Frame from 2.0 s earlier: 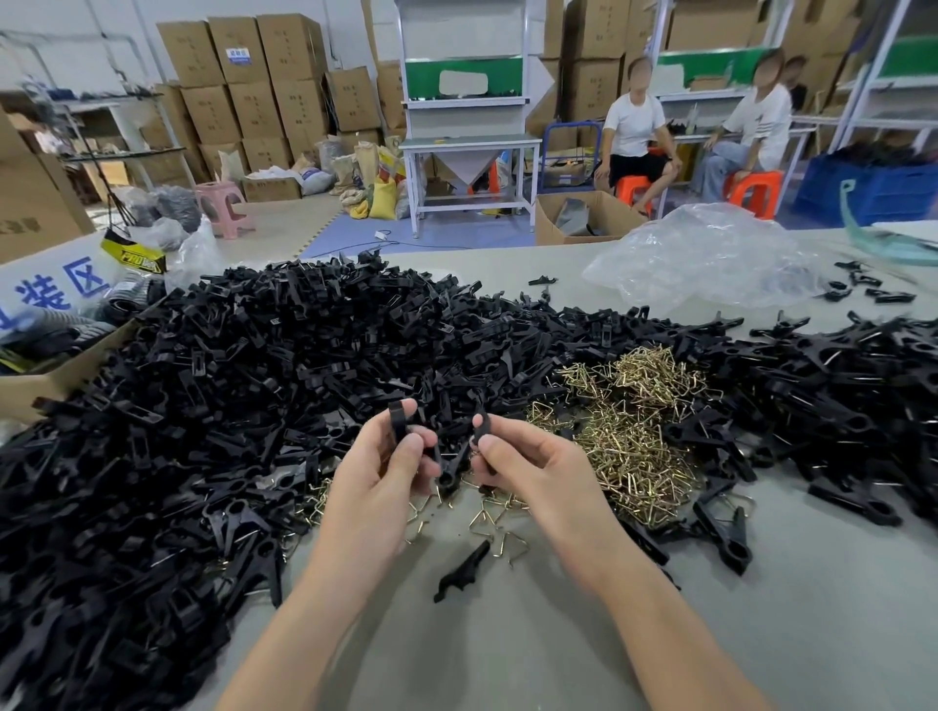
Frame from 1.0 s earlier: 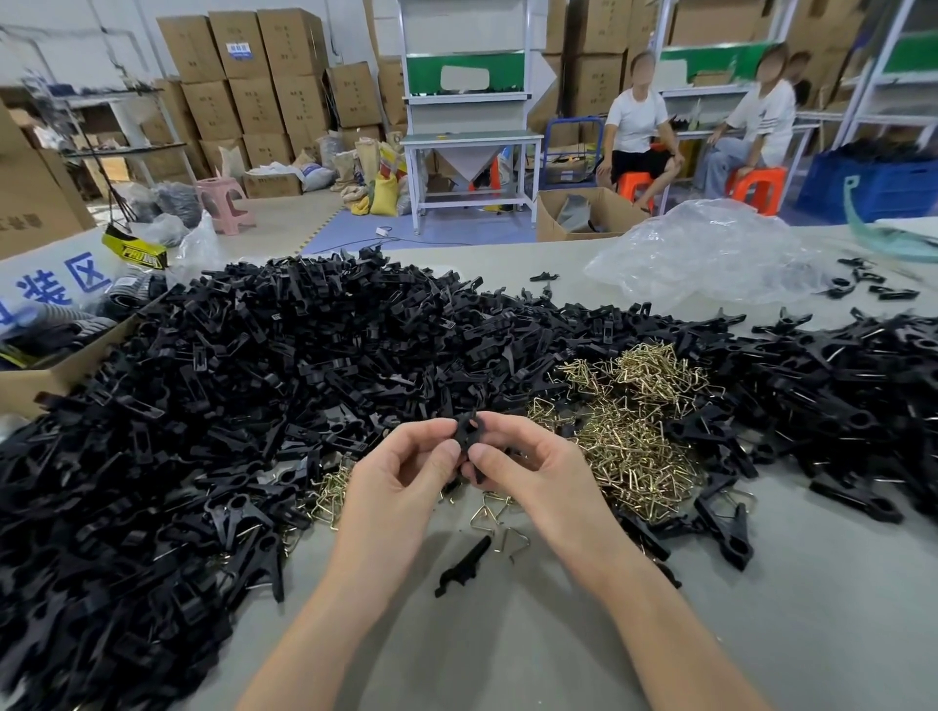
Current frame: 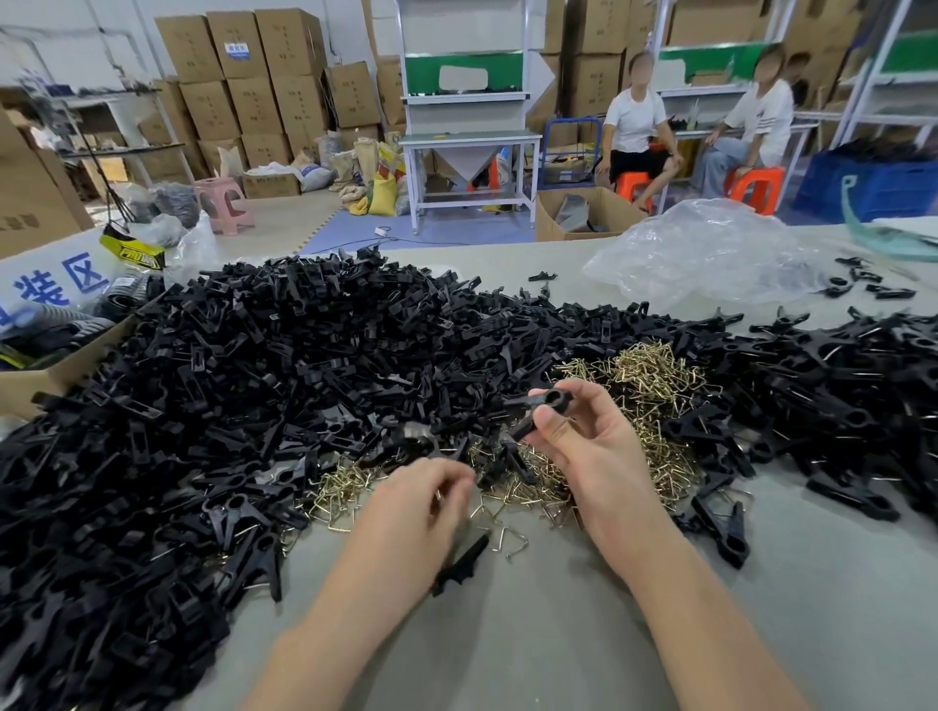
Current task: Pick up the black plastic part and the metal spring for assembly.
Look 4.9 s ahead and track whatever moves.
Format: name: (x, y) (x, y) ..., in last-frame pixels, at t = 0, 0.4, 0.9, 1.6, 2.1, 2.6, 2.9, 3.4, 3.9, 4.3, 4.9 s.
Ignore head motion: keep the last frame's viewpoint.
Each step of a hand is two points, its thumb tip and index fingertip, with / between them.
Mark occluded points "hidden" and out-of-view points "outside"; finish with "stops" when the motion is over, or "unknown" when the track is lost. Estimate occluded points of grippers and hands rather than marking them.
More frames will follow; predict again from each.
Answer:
black plastic clip: (542, 408) (540, 405) (532, 409) (474, 444) (472, 443) (471, 441) (459, 466) (437, 492) (445, 494) (440, 496) (776, 286)
left hand: (472, 480)/(482, 484) (484, 497)/(483, 504) (453, 466)/(462, 474) (431, 436)/(442, 450) (431, 432)/(444, 442) (435, 434)/(447, 445) (432, 426)/(477, 459) (450, 455)/(469, 465) (435, 426)/(475, 477) (429, 426)/(464, 500) (344, 453)/(330, 427)
right hand: (538, 419)/(545, 390) (532, 416)/(546, 390) (525, 419)/(536, 389) (464, 470)/(473, 435) (468, 463)/(476, 430) (467, 458)/(474, 428) (439, 485)/(443, 452) (415, 502)/(410, 473) (436, 513)/(420, 490) (431, 510)/(412, 478) (828, 273)/(748, 293)

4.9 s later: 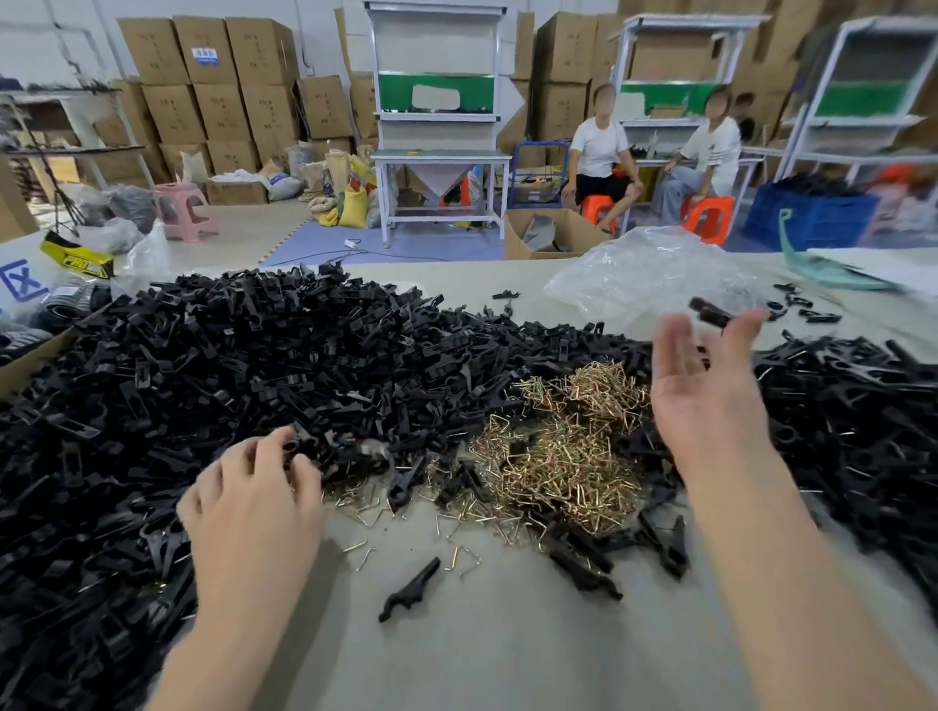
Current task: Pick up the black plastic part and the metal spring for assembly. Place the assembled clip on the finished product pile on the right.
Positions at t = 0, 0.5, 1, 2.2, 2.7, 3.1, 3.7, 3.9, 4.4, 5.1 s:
black plastic clip: hidden hidden hidden (418, 451) (419, 457) (434, 465) (431, 459) (429, 453) (423, 457) (425, 460)
left hand: (297, 473)/(283, 446) (309, 487)/(295, 476) (325, 487)/(323, 460) (418, 484)/(426, 451) (390, 480)/(413, 442) (398, 482)/(410, 455) (422, 482)/(432, 456) (407, 467)/(420, 444) (406, 471)/(406, 434) (412, 477)/(418, 448)
right hand: (753, 303)/(688, 318) (470, 430)/(456, 408) (456, 446)/(439, 427) (432, 463)/(426, 441) (428, 474)/(425, 440) (433, 472)/(433, 429) stops

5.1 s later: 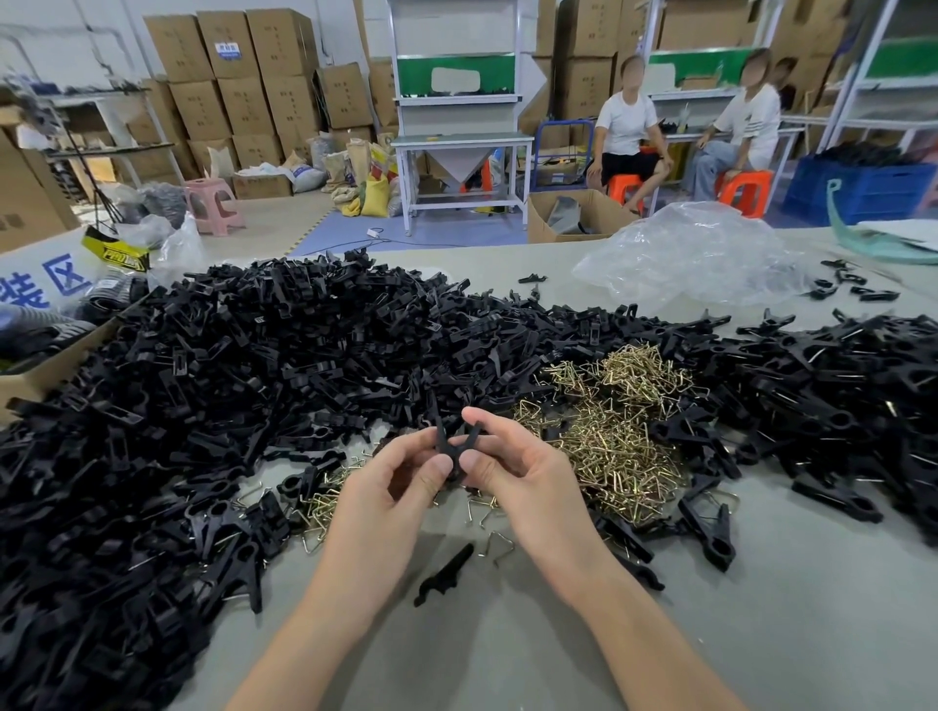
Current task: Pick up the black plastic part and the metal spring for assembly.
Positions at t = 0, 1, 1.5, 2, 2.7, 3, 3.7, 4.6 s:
black plastic clip: (456, 446) (517, 406) (509, 419) (504, 422) (487, 435) (459, 449) (446, 462) (448, 465)
brass wire spring: hidden hidden hidden hidden (436, 463) (409, 436) (409, 439) hidden
left hand: (443, 462)/(448, 433) (486, 496)/(493, 478) (478, 495)/(480, 479) (465, 491)/(459, 485) (425, 456)/(437, 460) (395, 435)/(397, 432) (398, 431)/(408, 435) (419, 449)/(424, 449)
right hand: (463, 459)/(460, 410) (502, 427)/(503, 395) (497, 432)/(501, 387) (493, 438)/(496, 391) (482, 449)/(479, 406) (461, 464)/(457, 424) (443, 479)/(442, 438) (448, 483)/(441, 443)

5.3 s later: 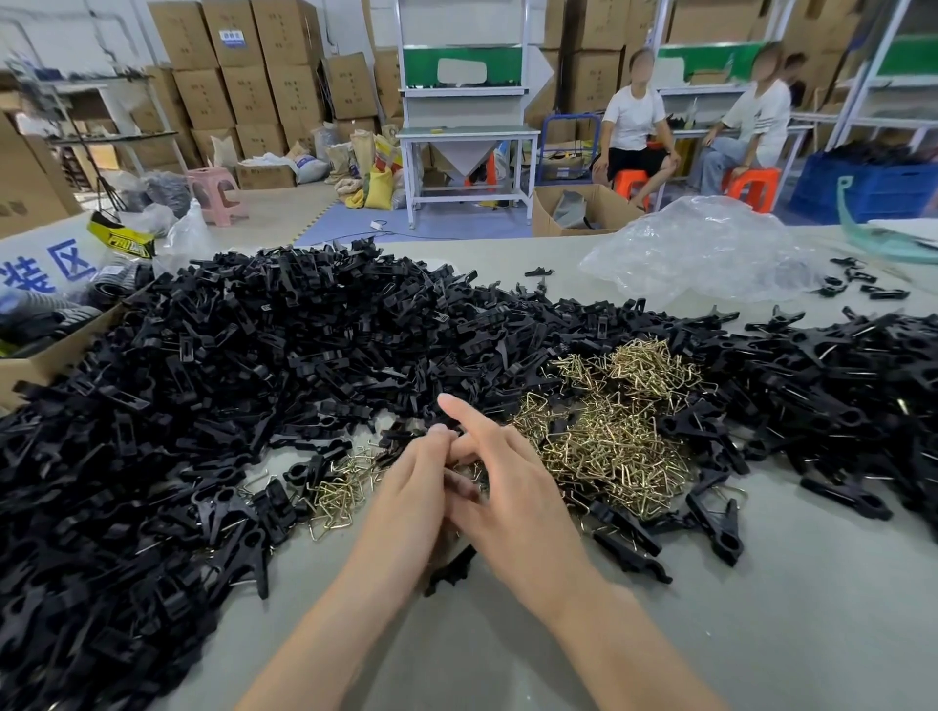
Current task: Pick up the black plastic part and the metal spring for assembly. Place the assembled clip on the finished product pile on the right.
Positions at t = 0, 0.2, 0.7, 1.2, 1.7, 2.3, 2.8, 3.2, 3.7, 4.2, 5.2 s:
black plastic clip: (457, 476) (452, 476) (440, 475) (453, 464) (796, 318) hidden hidden hidden hidden hidden hidden
black plastic clip: hidden hidden hidden hidden hidden (508, 449) (511, 428) (513, 419) (491, 421) (484, 442) (552, 391)
black plastic clip half: hidden hidden hidden hidden hidden hidden (392, 437) (419, 417) (463, 425) (476, 441) hidden
left hand: (450, 425)/(485, 457) (445, 418)/(485, 459) (430, 439)/(463, 419) (434, 426)/(461, 410) (507, 456)/(501, 415) (452, 427)/(452, 403) (410, 431)/(408, 419) (401, 416)/(427, 394) (447, 438)/(462, 419) (462, 449)/(486, 439) (499, 484)/(493, 492)
right hand: (436, 484)/(441, 390) (442, 485)/(446, 382) (432, 502)/(426, 437) (447, 482)/(439, 446) (804, 315)/(756, 316) (499, 444)/(501, 421) (506, 430)/(496, 404) (505, 423)/(503, 384) (485, 435)/(480, 400) (484, 449)/(478, 402) (559, 407)/(564, 376)

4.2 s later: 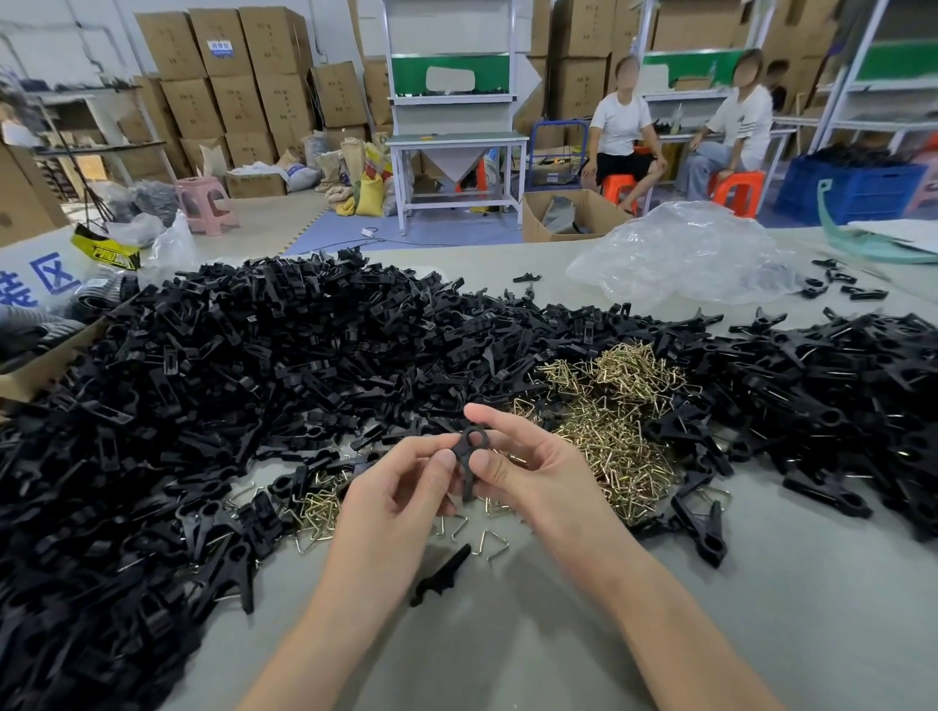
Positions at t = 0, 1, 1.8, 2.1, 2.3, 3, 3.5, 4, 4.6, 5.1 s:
black plastic clip: (467, 450) (535, 397) (482, 435) (473, 444) (472, 441) (454, 456) (436, 503) (439, 507) hidden hidden
brass wire spring: (453, 525) hidden (442, 447) (449, 450) (449, 448) (438, 461) hidden hidden hidden hidden
left hand: (447, 457)/(470, 446) (486, 491)/(480, 499) (426, 443)/(424, 416) (432, 447)/(427, 424) (433, 446)/(427, 423) (431, 453)/(441, 427) (423, 434)/(461, 455) (407, 427)/(468, 477) (358, 454)/(342, 433) (364, 469)/(347, 449)
right hand: (468, 457)/(461, 410) (542, 413)/(547, 383) (488, 447)/(496, 417) (474, 460)/(482, 429) (478, 454)/(486, 426) (449, 479)/(462, 447) (411, 519)/(409, 490) (418, 520)/(413, 493) (831, 261)/(741, 300) (435, 469)/(419, 440)

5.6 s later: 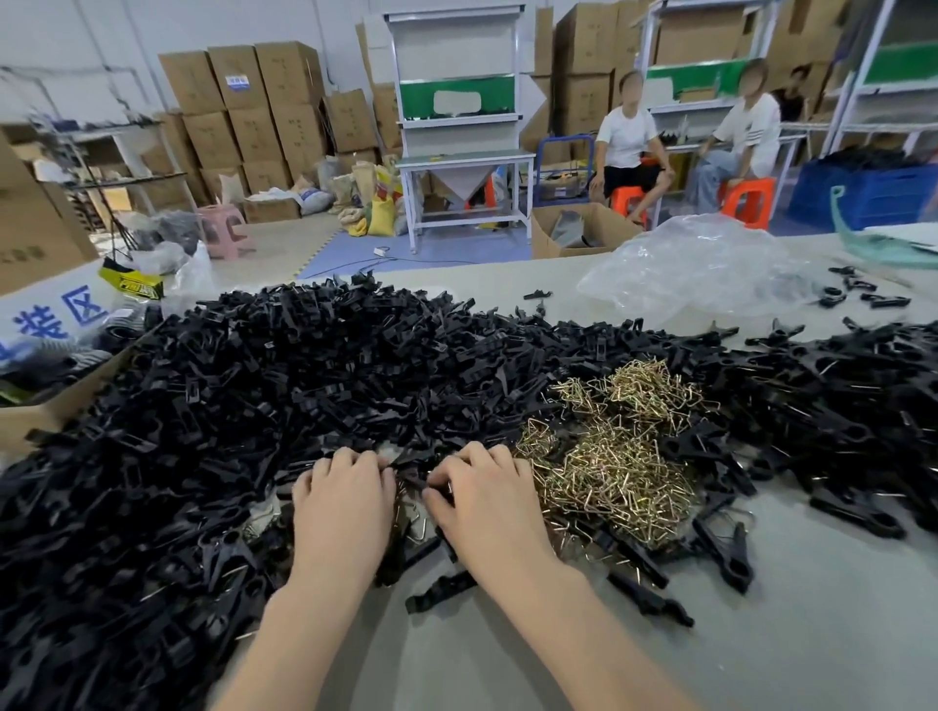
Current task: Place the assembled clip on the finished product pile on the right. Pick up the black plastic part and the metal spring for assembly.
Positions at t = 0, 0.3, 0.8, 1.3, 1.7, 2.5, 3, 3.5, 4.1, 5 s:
black plastic clip: (425, 485) (469, 444) (483, 446) (464, 458) (456, 460) (513, 430) (564, 402) (526, 421) (488, 441) (462, 465)
black plastic clip half: hidden (367, 458) (442, 470) (448, 454) (442, 459) hidden hidden hidden hidden hidden
brass wire spring: hidden (505, 568) (505, 568) (505, 568) (505, 568) (505, 568) (483, 506) (463, 451) (435, 449) (445, 472)
left hand: (386, 465)/(378, 462) (380, 451)/(382, 449) (431, 453)/(453, 455) (443, 466)/(448, 440) (436, 462)/(446, 444) (498, 491)/(486, 457) (516, 508)/(515, 508) (453, 463)/(456, 444) (427, 445)/(437, 448) (438, 454)/(449, 461)
right hand: (420, 479)/(428, 471) (473, 457)/(478, 443) (480, 466)/(478, 434) (470, 476)/(458, 447) (466, 481)/(462, 439) (538, 430)/(516, 413) (580, 410)/(561, 401) (540, 423)/(514, 413) (506, 447)/(497, 416) (480, 478)/(468, 447)

